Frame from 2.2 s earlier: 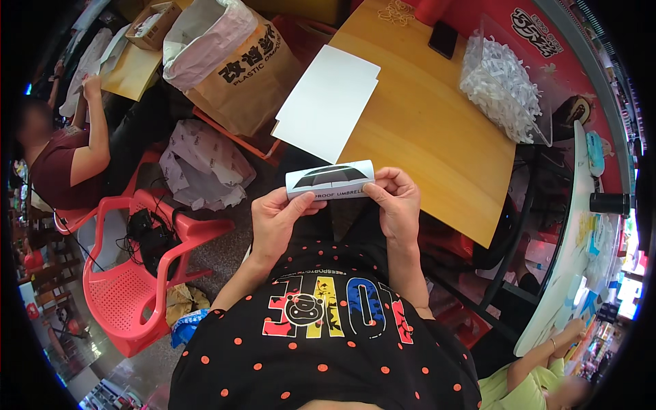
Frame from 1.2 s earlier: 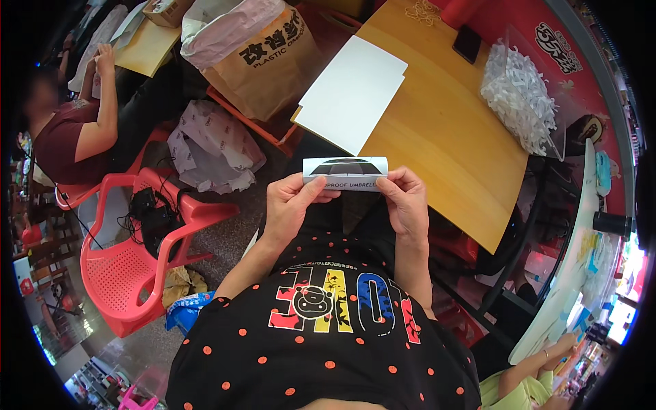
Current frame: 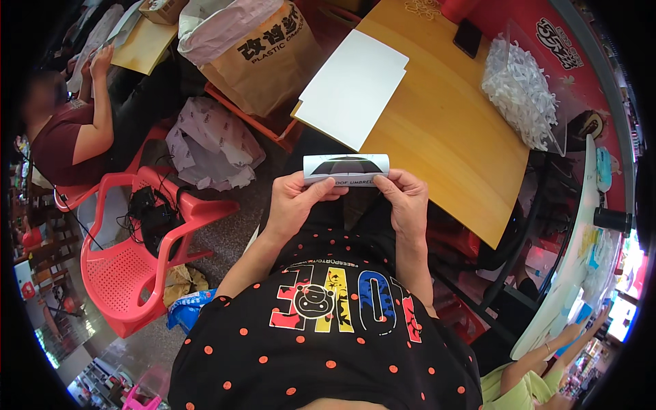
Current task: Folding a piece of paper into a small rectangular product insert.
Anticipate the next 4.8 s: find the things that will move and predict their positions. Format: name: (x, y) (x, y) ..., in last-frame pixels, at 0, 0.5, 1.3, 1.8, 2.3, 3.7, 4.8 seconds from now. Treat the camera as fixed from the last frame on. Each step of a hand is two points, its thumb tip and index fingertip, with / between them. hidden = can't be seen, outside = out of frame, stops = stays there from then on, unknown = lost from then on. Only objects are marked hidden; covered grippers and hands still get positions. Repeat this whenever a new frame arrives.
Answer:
umbrella-printed paper sleeve sheet: (346, 169) (338, 162) (351, 174) (353, 177) (352, 179) (368, 186) (376, 166)
left hand: (330, 181)/(338, 173) (327, 179)/(331, 166) (344, 197)/(342, 184) (342, 202)/(343, 189) (338, 204)/(341, 192) (351, 207)/(356, 195) (356, 169)/(364, 166)
right hand: (379, 179)/(375, 172) (377, 183)/(383, 176) (388, 187)/(391, 184) (386, 186)/(392, 188) (392, 185)/(391, 180) (410, 255)/(409, 252) (414, 177)/(418, 179)

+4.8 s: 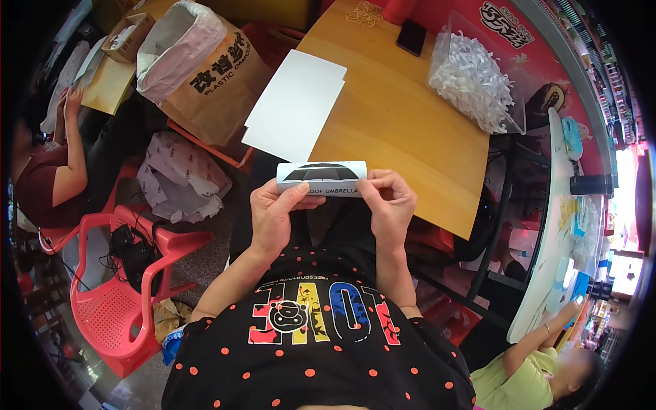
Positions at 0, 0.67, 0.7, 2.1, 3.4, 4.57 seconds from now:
left hand: (302, 184)/(311, 180) (327, 199)/(326, 187) (329, 201)/(326, 187) (157, 51)/(143, 44) (376, 206)/(388, 198) (275, 208)/(284, 207)
right hand: (361, 184)/(366, 184) (344, 190)/(351, 179) (344, 190)/(351, 180) (425, 160)/(417, 138) (399, 163)/(393, 144) (318, 153)/(314, 143)

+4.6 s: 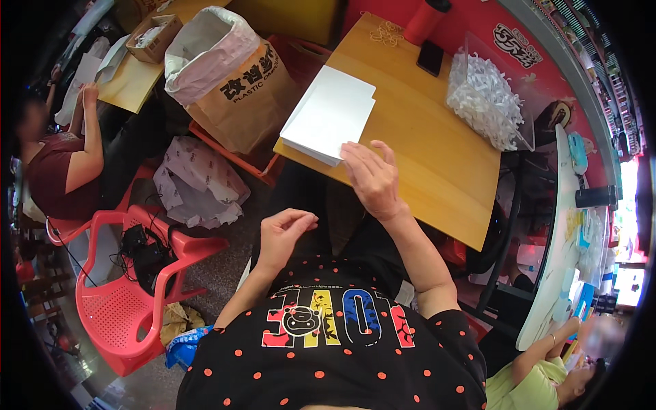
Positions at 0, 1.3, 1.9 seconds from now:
umbrella-printed paper sleeve sheet: (328, 116) (345, 209) (348, 193)
left hand: (306, 215)/(313, 214) (318, 217)/(337, 204) (324, 213)/(333, 208)
right hand: (350, 165)/(348, 155) (379, 191)/(373, 190) (381, 189)/(382, 186)

